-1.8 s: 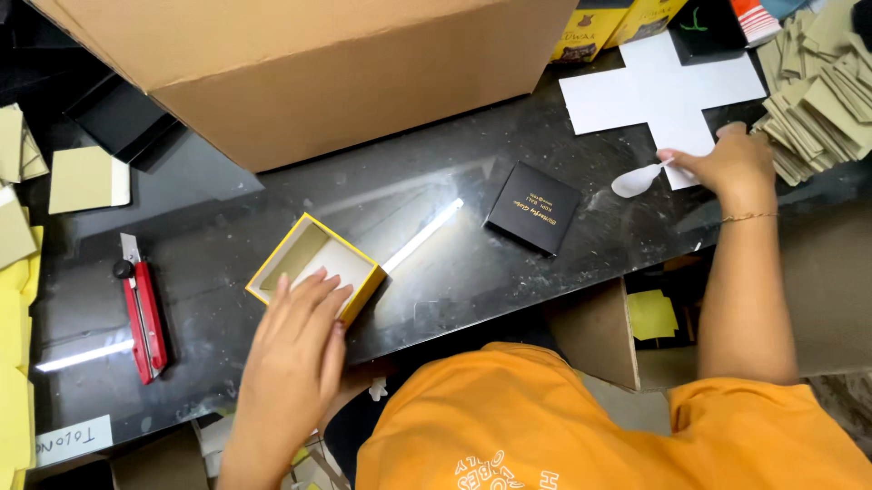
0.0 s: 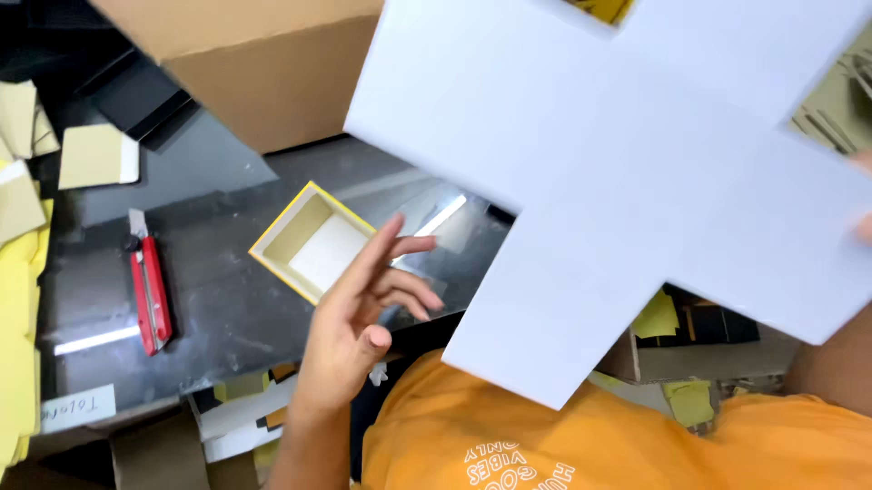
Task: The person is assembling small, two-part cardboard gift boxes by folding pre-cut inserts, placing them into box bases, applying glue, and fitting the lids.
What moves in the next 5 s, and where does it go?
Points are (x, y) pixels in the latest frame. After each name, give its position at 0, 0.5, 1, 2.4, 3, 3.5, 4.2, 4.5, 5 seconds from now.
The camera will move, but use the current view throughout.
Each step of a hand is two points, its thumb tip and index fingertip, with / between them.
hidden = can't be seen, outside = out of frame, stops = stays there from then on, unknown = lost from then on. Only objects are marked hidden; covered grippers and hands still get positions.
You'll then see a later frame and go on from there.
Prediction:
white cross-shaped cardboard insert: (640, 170) (380, 260) (402, 274) (385, 362) (481, 274) (538, 227) (404, 275) (365, 308) (342, 234)
left hand: (389, 316)/(384, 224) (333, 312)/(311, 270) (371, 310)/(310, 262) (355, 408)/(328, 362) (359, 399)/(335, 276) (314, 318)/(336, 284) (413, 404)/(314, 252) (383, 379)/(289, 269) (356, 304)/(226, 205)
right hand: (839, 194)/(771, 198) (560, 201)/(510, 152) (461, 274)/(488, 191) (558, 298)/(451, 265) (542, 295)/(497, 229) (592, 266)/(586, 189) (472, 307)/(480, 198) (479, 379)/(457, 194) (371, 310)/(381, 163)

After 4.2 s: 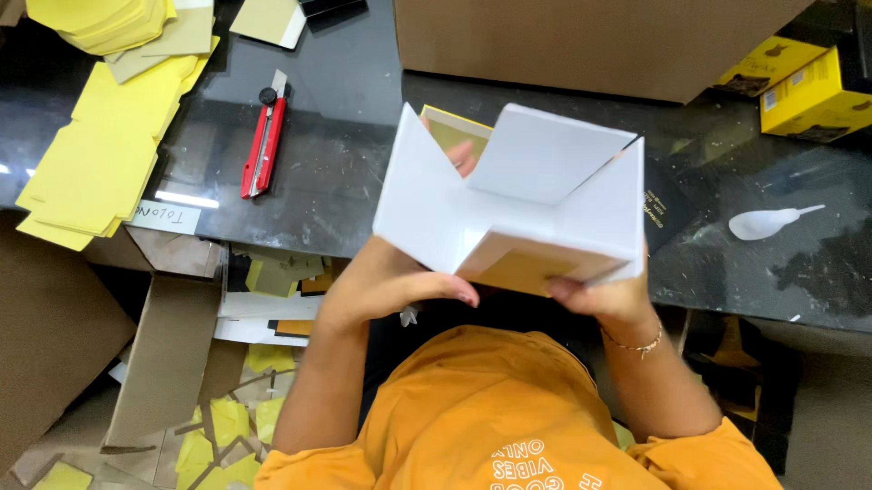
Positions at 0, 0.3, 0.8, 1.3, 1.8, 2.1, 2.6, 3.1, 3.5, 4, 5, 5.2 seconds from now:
yellow box base: (452, 133) (452, 133) (452, 133) (452, 133) (452, 133) (415, 206) (420, 215) (424, 218) (450, 199) (430, 198) (460, 188) (466, 182)
white cross-shaped cardboard insert: (515, 211) (487, 211) (495, 136) (453, 119) (447, 128) (443, 135) (443, 145) (468, 159) (472, 131) (457, 118) (481, 114) (494, 108)
left hand: (493, 315)/(457, 147) (469, 286)/(423, 156) (473, 209)/(414, 65) (420, 189)/(423, 39) (413, 202)/(421, 76) (442, 216)/(403, 174) (477, 239)/(382, 169) (420, 225)/(406, 163) (465, 220)/(395, 126) (493, 221)/(383, 151) (487, 212)/(395, 115) (501, 198)/(409, 115)
right hand: (554, 276)/(606, 179) (586, 306)/(624, 138) (487, 218)/(557, 89) (433, 179)/(535, 82) (430, 185)/(536, 98) (471, 205)/(501, 106) (463, 209)/(512, 130) (535, 237)/(540, 225) (517, 174)/(535, 169) (469, 201)/(508, 103) (514, 177)/(541, 119) (466, 198)/(586, 113)

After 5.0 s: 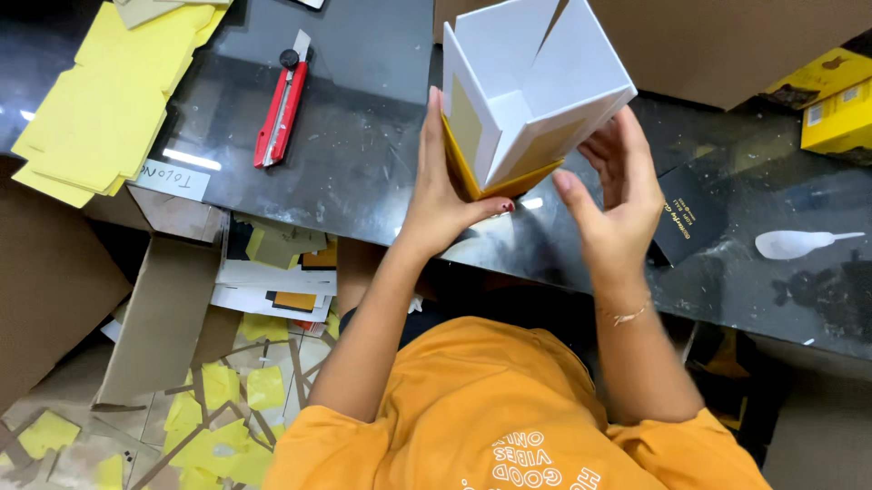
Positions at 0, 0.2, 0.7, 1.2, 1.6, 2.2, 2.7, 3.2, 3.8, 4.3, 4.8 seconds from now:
yellow box base: (493, 177) (499, 171) (478, 166) (508, 209) (508, 209) (508, 209) (508, 209) (508, 209) (508, 209) (524, 213) (540, 226)
white cross-shaped cardboard insert: (525, 98) (539, 94) (543, 95) (561, 133) (549, 168) (542, 162) (526, 179) (529, 171) (531, 193) (529, 188) (547, 184)
black lid with gold lettering: (684, 215) (684, 215) (684, 215) (684, 215) (684, 215) (684, 215) (684, 215) (684, 215) (684, 215) (684, 215) (655, 204)
left hand: (515, 204)/(430, 91) (532, 191)/(443, 92) (533, 190)/(446, 113) (454, 187)/(446, 137) (516, 98)/(542, 20) (509, 110)/(524, 28) (485, 157)/(505, 79) (486, 157)/(493, 60) (519, 140)/(500, 151) (486, 146)/(478, 162) (527, 138)/(508, 143)
right hand: (554, 171)/(591, 111) (499, 188)/(643, 109) (508, 181)/(634, 104) (706, 105)/(697, 34) (557, 117)/(533, 46) (547, 120)/(524, 52) (523, 154)/(506, 96) (560, 127)/(578, 103) (593, 172)/(581, 170) (602, 122)/(630, 150) (640, 236)/(649, 159)

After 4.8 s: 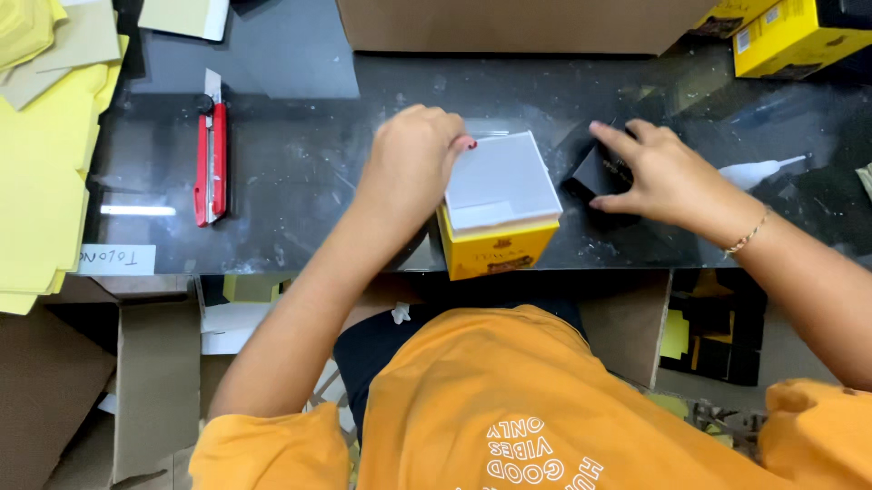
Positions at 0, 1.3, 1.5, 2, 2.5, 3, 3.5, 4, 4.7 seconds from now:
yellow box base: (497, 231) (441, 166) (436, 166) (429, 152) (440, 181) (488, 167) (501, 168) (497, 170) (492, 170)
white cross-shaped cardboard insert: (496, 184) hidden hidden hidden hidden (490, 151) (501, 148) (489, 146) (487, 136)
black lid with gold lettering: (606, 174) (518, 187) (522, 200) (506, 178) (474, 155) (596, 138) (614, 121) stops
small white glue bottle: (749, 173) (749, 173) (749, 173) (749, 173) (749, 173) (749, 173) (749, 173) (749, 173) (650, 130)
left hand: (465, 140)/(448, 150) (483, 194)/(437, 110) (479, 180)/(466, 109) (420, 213)/(448, 117) (482, 225)/(442, 129) (457, 202)/(399, 98) (488, 114)/(490, 110) (495, 115)/(482, 57) (482, 165)/(478, 72)
right hand: (599, 208)/(592, 129) (558, 268)/(531, 116) (555, 279)/(539, 130) (539, 265)/(516, 120) (445, 233)/(430, 175) (569, 159)/(589, 99) (546, 184)/(528, 155) (705, 170)/(703, 151) (654, 139)/(667, 100)

